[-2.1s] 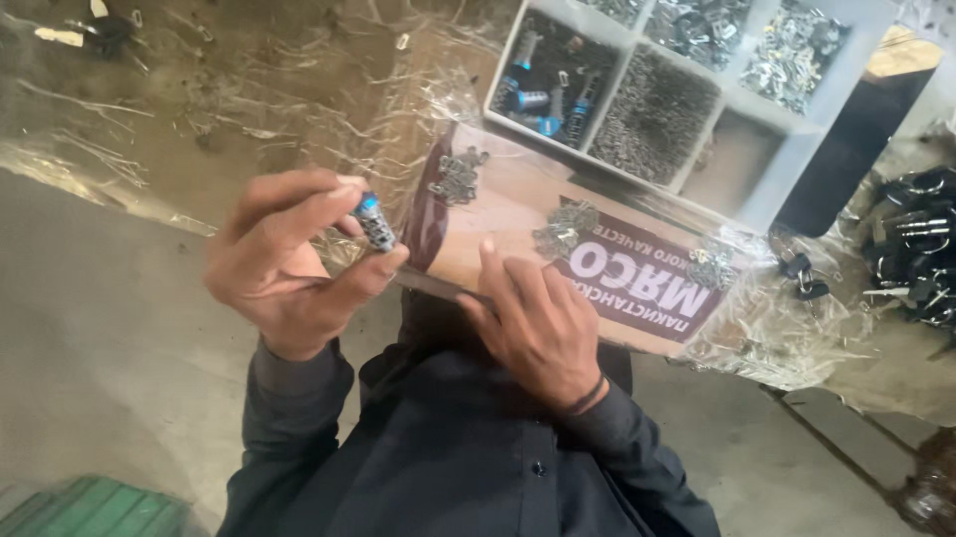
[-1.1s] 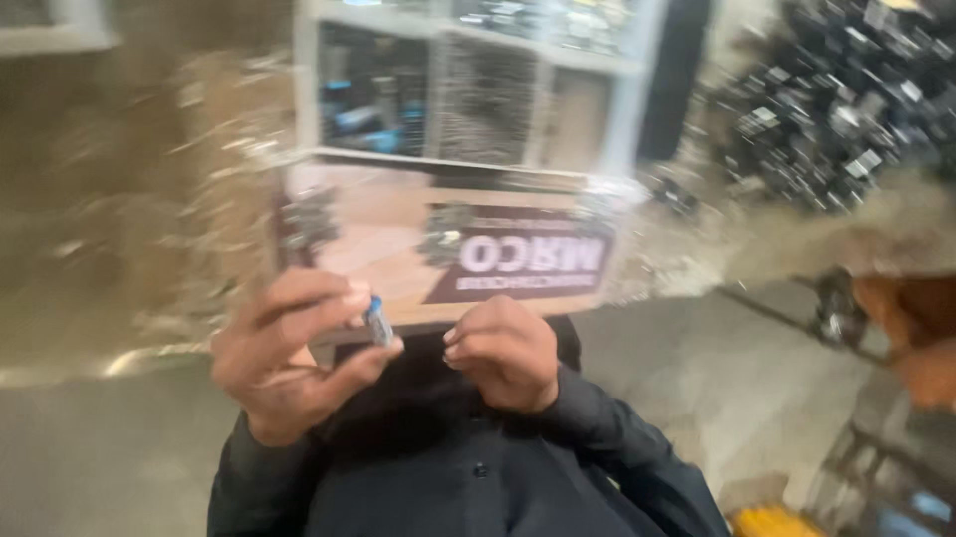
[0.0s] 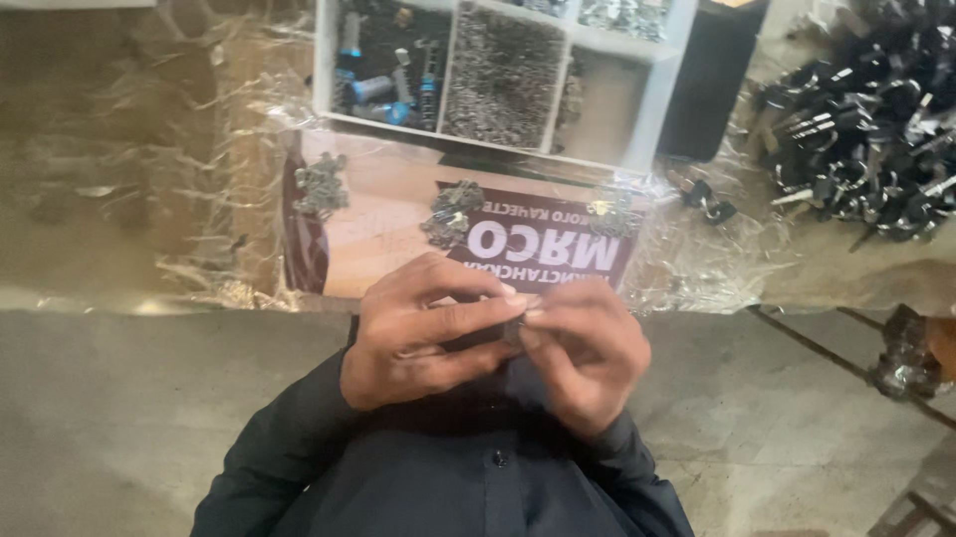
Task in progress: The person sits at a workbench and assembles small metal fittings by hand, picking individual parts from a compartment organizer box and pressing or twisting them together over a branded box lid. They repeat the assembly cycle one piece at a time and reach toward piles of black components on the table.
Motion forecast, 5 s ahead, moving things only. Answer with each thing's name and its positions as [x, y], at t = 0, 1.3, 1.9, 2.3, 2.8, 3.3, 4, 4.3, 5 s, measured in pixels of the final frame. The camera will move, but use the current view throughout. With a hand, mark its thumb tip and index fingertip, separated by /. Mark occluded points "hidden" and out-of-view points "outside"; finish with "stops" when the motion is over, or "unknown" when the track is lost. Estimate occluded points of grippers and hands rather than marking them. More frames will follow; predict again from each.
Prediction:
lock cylinder with blue cap: [514, 327] [560, 334] [566, 324] [552, 319] [230, 285] [300, 297] [504, 330] [520, 332] [399, 290]
left hand: [507, 348]/[519, 305] [546, 356]/[569, 306] [543, 341]/[575, 301] [531, 341]/[556, 301] [271, 306]/[196, 264] [323, 320]/[265, 276] [500, 356]/[500, 299] [512, 356]/[517, 300] [415, 319]/[384, 264]
right hand: [526, 330]/[538, 307] [573, 337]/[591, 340] [568, 324]/[579, 320] [561, 328]/[577, 299] [352, 288]/[346, 233] [397, 309]/[362, 287] [534, 333]/[535, 330] [543, 324]/[545, 324] [469, 287]/[489, 240]

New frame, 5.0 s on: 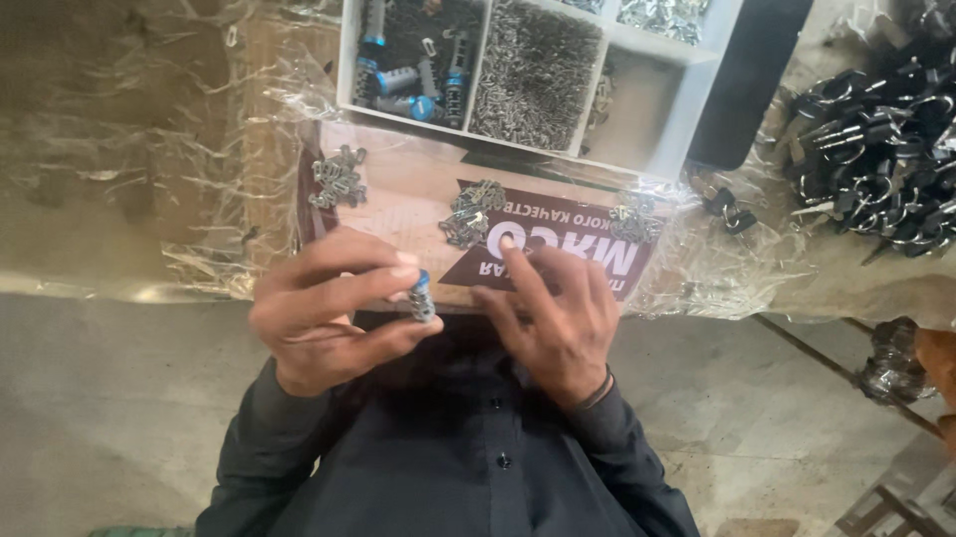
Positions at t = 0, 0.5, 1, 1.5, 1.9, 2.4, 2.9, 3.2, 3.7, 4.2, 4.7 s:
lock cylinder with blue cap: [421, 297] [465, 311] [469, 318] [519, 335] [523, 336] [412, 323] [289, 287] [326, 284] [343, 292] [464, 331] [497, 326]
left hand: [436, 326]/[408, 271] [469, 331]/[455, 280] [475, 340]/[466, 291] [508, 361]/[518, 305] [519, 353]/[529, 313] [423, 351]/[395, 296] [315, 312]/[258, 262] [344, 309]/[296, 261] [359, 313]/[314, 266] [459, 357]/[453, 303] [496, 351]/[489, 300]
right hand: [484, 289]/[509, 243] [483, 314]/[504, 268] [505, 317]/[508, 304] [528, 338]/[558, 342] [547, 336]/[546, 339] [427, 308]/[429, 265] [342, 284]/[341, 202] [361, 293]/[352, 233] [418, 302]/[386, 279] [480, 343]/[483, 324] [518, 336]/[522, 328]

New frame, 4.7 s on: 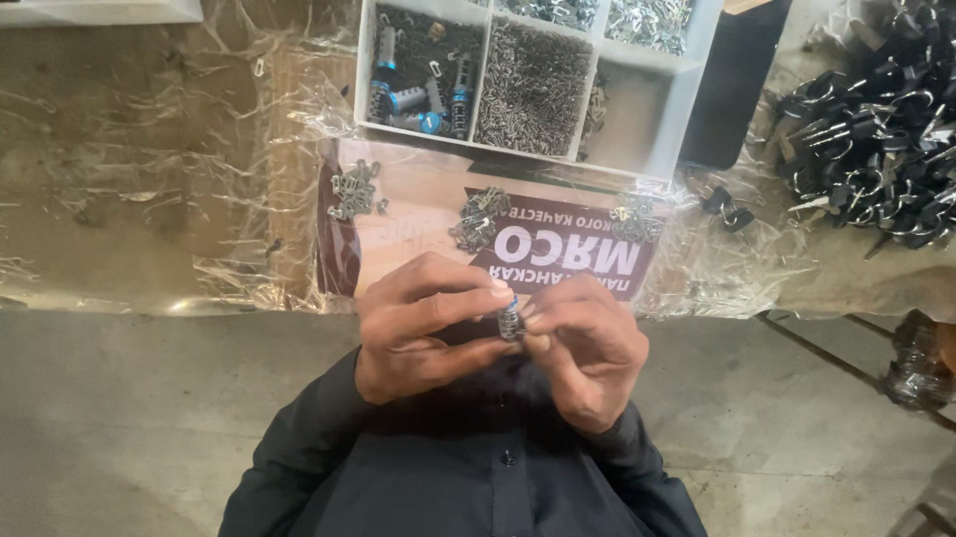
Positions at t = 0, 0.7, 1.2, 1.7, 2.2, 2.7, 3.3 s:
lock cylinder with blue cap: [509, 318] [555, 304] [580, 285] [585, 305] [543, 300] hidden hidden
pair of black-headed keys on a ring: [726, 207] [726, 207] [695, 294] [602, 300] [573, 300] hidden hidden
left hand: [509, 344]/[501, 292] [537, 321]/[559, 295] [564, 298]/[582, 268] [572, 317]/[588, 289] [534, 317]/[541, 286] [471, 268]/[460, 245] [499, 256]/[494, 233]
right hand: [530, 331]/[533, 322] [609, 282]/[623, 267] [686, 282]/[705, 270] [600, 306]/[609, 291] [571, 308]/[576, 287] [704, 192]/[748, 114] outside

